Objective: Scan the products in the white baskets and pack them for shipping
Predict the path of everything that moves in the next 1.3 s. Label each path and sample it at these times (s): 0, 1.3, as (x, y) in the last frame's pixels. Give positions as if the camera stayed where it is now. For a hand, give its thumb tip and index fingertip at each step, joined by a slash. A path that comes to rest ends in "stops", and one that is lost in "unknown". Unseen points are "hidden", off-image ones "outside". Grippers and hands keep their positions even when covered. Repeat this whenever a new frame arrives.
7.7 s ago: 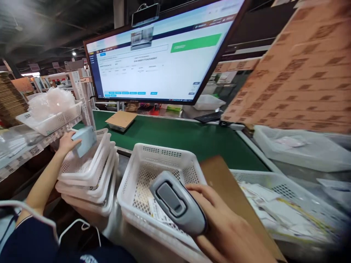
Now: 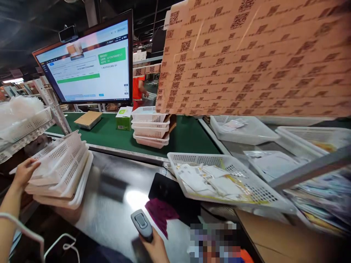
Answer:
gray barcode scanner: (142, 224) (173, 244)
white perforated basket: (50, 157) (134, 163)
left hand: (40, 159)/(37, 163) (135, 191)/(137, 193)
right hand: (140, 233)/(139, 226) (167, 246)/(167, 242)

